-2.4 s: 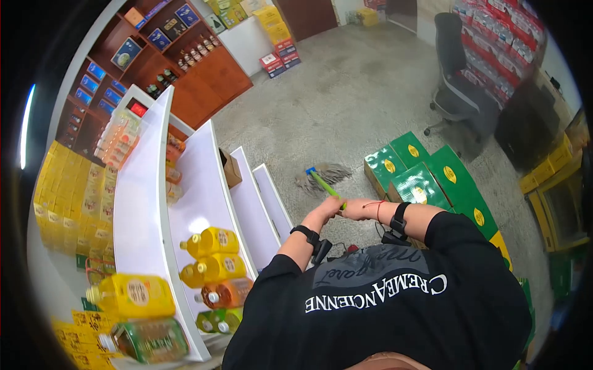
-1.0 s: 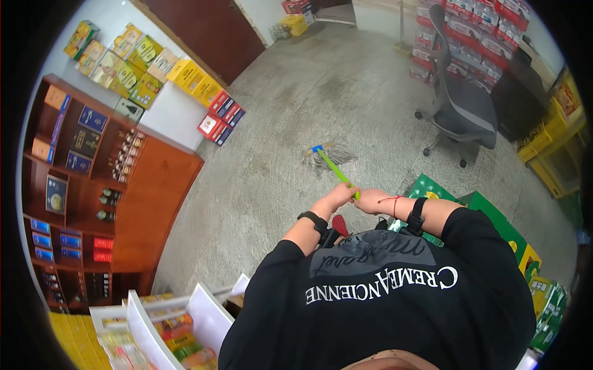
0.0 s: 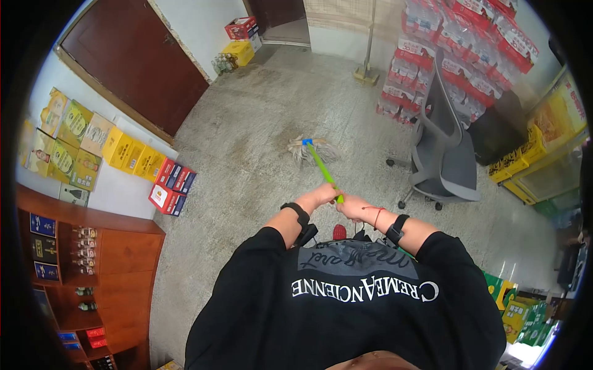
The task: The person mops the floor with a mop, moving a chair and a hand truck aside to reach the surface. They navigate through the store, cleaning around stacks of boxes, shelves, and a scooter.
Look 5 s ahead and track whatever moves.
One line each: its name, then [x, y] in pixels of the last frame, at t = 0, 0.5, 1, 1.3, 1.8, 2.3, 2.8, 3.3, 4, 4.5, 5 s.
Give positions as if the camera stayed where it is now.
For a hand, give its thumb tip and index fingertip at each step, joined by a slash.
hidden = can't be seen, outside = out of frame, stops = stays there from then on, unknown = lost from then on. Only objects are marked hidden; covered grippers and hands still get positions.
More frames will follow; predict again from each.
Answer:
string mop with green handle: [318, 160] [317, 102] [310, 59] [312, 49] [302, 29] [269, 27] [244, 28] [224, 27] [195, 41] [182, 55] [175, 65]
left hand: [343, 192]/[338, 193] [348, 129]/[343, 133] [339, 79]/[340, 83] [346, 63]/[347, 67] [333, 34]/[333, 38] [300, 23]/[300, 27] [270, 22]/[271, 24] [242, 19]/[242, 22] [210, 33]/[210, 38] [194, 51]/[196, 54] [184, 61]/[186, 64]
right hand: [338, 207]/[338, 203] [343, 131]/[343, 129] [336, 77]/[336, 77] [347, 59]/[346, 60] [338, 29]/[335, 31] [305, 13]/[301, 17] [274, 13]/[269, 17] [248, 13]/[244, 17] [213, 21]/[212, 24] [196, 34]/[195, 37] [182, 45]/[182, 49]

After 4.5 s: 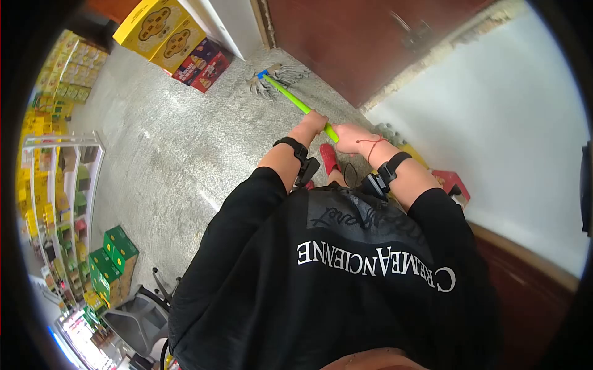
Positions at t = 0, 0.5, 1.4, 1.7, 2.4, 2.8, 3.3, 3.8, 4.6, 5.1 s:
string mop with green handle: [284, 92] [231, 87] [131, 147] [115, 150] [88, 160] [80, 178] [74, 192] [76, 218] [87, 250] [86, 250]
gray office chair: [141, 319] [141, 319] [141, 319] [141, 319] [141, 319] [141, 319] [141, 319] [141, 319] [130, 311] [124, 309]
left hand: [325, 120]/[319, 122] [283, 96]/[275, 102] [162, 124]/[168, 135] [142, 127]/[148, 136] [103, 144]/[108, 147] [89, 157]/[95, 161] [80, 169]/[85, 171] [78, 203]/[83, 208] [106, 312]/[106, 317] [107, 320]/[107, 323]
right hand: [344, 144]/[338, 139] [304, 97]/[297, 96] [157, 130]/[161, 124] [132, 130]/[136, 127] [95, 141]/[99, 139] [84, 157]/[86, 154] [73, 164]/[74, 164] [68, 190]/[70, 189] [68, 216]/[71, 220] [69, 218]/[72, 221]

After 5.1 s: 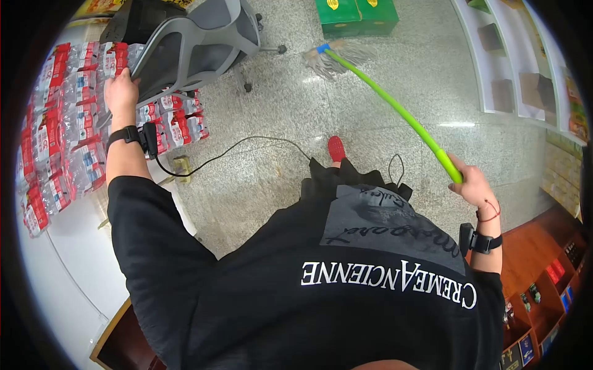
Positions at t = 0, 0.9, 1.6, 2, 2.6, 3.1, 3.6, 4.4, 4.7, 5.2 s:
string mop with green handle: [368, 80] [433, 107] [429, 181] [434, 190] [379, 135] [251, 97] [195, 60] [167, 11] outside outside
gray office chair: [196, 46] [270, 158] [330, 273] [343, 285] [349, 290] hidden hidden hidden hidden hidden
left hand: [135, 79]/[127, 74] [233, 282]/[230, 279] [333, 348]/[331, 346] [360, 357]/[355, 355] [331, 297]/[324, 294] [272, 123]/[271, 120] [215, 69]/[227, 70] [168, 28]/[171, 27] [150, 20]/[155, 15] outside
right hand: [457, 187]/[454, 154] [492, 185]/[485, 159] [483, 208]/[477, 188] [476, 216]/[472, 199] [419, 165]/[417, 150] [286, 138]/[301, 124] [206, 105]/[222, 96] [174, 23]/[180, 25] [158, 15]/[163, 17] outside

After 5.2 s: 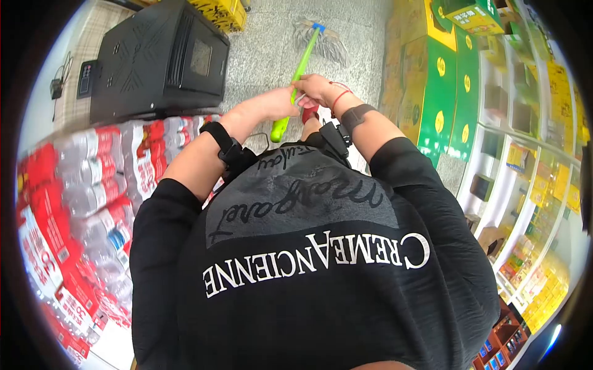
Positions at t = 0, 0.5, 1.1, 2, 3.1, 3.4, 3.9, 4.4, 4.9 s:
string mop with green handle: [307, 54] outside outside hidden hidden hidden hidden hidden hidden
left hand: [302, 115]/[306, 90] outside outside unknown
right hand: [294, 83]/[293, 87] outside outside unknown

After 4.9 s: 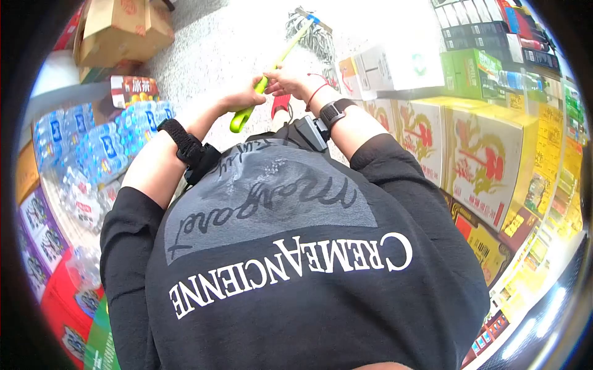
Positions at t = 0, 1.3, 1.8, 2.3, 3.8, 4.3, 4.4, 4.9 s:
string mop with green handle: [296, 39] outside hidden hidden hidden hidden hidden hidden
left hand: [265, 100]/[268, 80] outside unknown
right hand: [264, 73]/[265, 75] outside outside unknown

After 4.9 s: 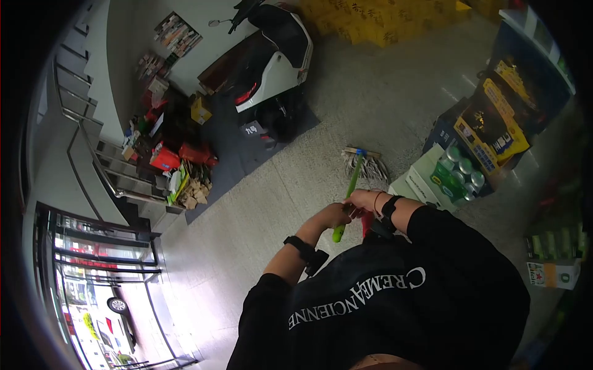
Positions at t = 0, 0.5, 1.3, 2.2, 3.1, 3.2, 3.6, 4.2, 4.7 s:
string mop with green handle: [356, 171] [358, 114] [372, 60] [419, 27] [432, 7] [433, 6] [443, 5] outside outside
left hand: [352, 221]/[348, 214] [341, 143]/[341, 140] [352, 71]/[351, 73] [415, 33]/[414, 36] [439, 21]/[436, 21] [441, 20]/[438, 20] [449, 18]/[446, 18] [459, 8]/[457, 8] [459, 1]/[458, 1]
right hand: [345, 202]/[345, 209] [344, 136]/[344, 144] [360, 74]/[359, 79] [414, 31]/[412, 36] [432, 8]/[435, 11] [433, 9]/[436, 11] [443, 8]/[446, 10] outside/[457, 1] outside

